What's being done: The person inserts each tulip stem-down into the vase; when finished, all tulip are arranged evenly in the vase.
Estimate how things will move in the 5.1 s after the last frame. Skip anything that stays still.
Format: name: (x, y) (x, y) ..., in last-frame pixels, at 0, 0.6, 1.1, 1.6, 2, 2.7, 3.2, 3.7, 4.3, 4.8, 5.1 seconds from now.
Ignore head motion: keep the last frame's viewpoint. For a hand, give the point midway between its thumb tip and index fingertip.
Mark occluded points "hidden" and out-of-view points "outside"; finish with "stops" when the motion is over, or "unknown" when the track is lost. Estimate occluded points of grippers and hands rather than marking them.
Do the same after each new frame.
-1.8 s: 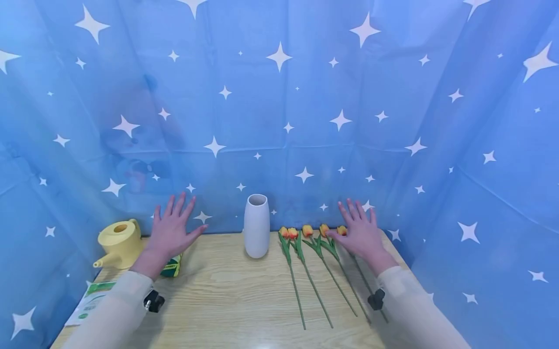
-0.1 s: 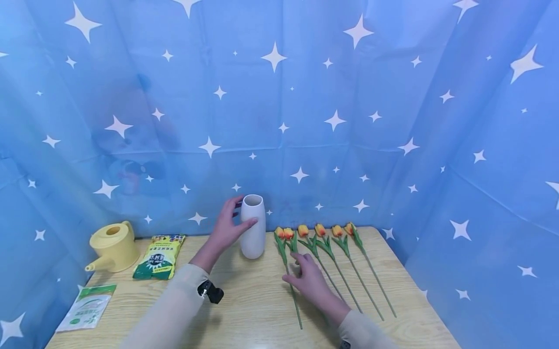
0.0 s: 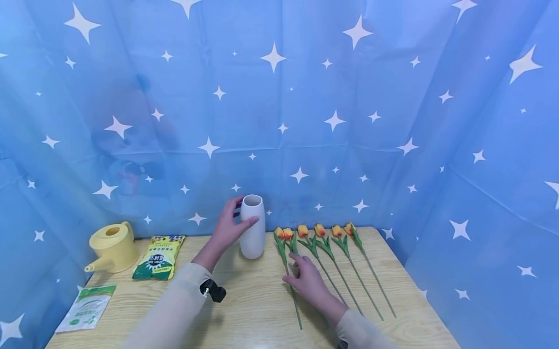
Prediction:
yellow-orange tulip: (286, 265) (286, 265) (286, 266) (285, 262) (288, 253) (301, 236) (315, 211) (322, 186) (304, 174) (279, 179) (266, 184)
right hand: (293, 266) (293, 267) (292, 266) (293, 264) (295, 260) (305, 238) (316, 212) (324, 185) (303, 176) (279, 183) (269, 188)

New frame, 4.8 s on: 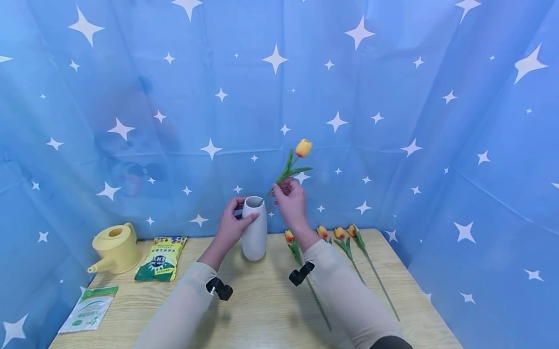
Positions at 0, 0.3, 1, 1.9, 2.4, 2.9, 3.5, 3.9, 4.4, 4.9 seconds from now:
yellow-orange tulip: (280, 180) (268, 185) (252, 199) (257, 201) stops
right hand: (281, 185) (271, 190) (262, 195) (277, 202) (297, 229) (308, 253) (309, 265) (308, 266) (308, 266) (307, 260)

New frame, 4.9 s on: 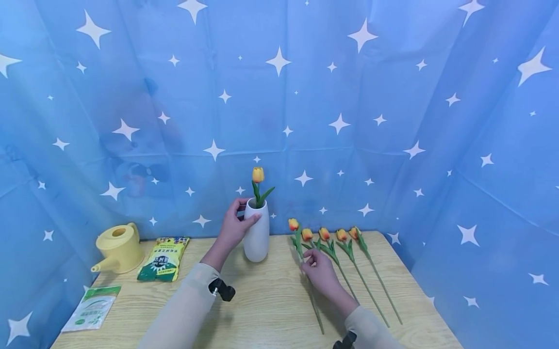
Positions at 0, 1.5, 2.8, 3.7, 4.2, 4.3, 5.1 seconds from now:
yellow-orange tulip: (302, 259) (315, 231) (327, 183) (270, 180) (255, 187) (254, 187) (250, 188)
right hand: (309, 261) (315, 232) (327, 181) (272, 184) (259, 191) stops

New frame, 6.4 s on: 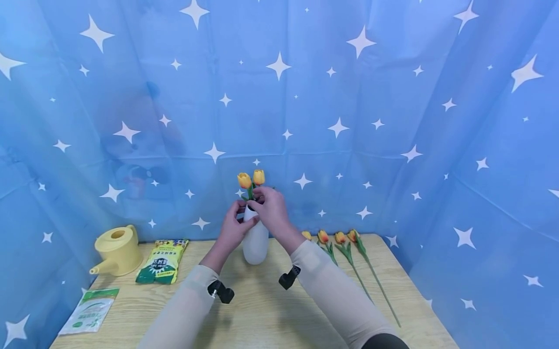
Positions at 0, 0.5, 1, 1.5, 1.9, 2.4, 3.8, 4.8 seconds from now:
yellow-orange tulip: (321, 262) (321, 262) (321, 262) (321, 262) (321, 262) (319, 262) (316, 249) (313, 233)
right hand: (256, 196) (266, 199) (304, 219) (324, 245) (326, 257) (325, 260) (323, 251) (318, 236)

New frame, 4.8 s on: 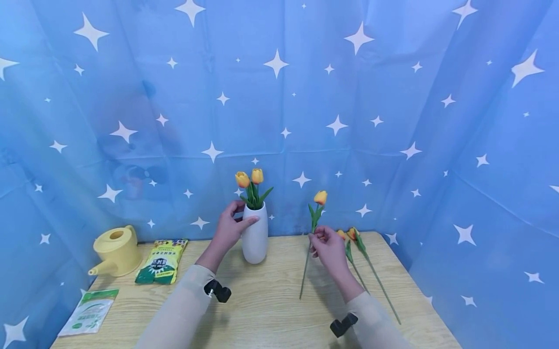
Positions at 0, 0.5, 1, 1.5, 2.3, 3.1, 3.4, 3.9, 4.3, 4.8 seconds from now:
yellow-orange tulip: (313, 232) (312, 225) (316, 213) (327, 194) (313, 174) (269, 183) (259, 189) (255, 199) stops
right hand: (317, 234) (318, 226) (318, 213) (330, 192) (313, 175) (274, 186) (265, 190) (263, 192) (263, 197) (263, 197)

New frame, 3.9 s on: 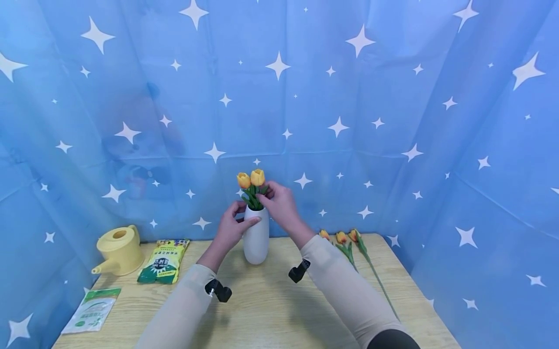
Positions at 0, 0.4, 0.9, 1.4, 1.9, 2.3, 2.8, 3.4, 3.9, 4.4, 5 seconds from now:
yellow-orange tulip: (337, 264) (337, 264) (337, 264) (337, 264) (337, 264) (337, 264) (337, 264) (337, 264) (335, 263) (334, 257) (334, 238)
right hand: (264, 193) (264, 198) (264, 198) (273, 194) (301, 205) (321, 221) (337, 241) (342, 260) (343, 267) (341, 261) (337, 243)

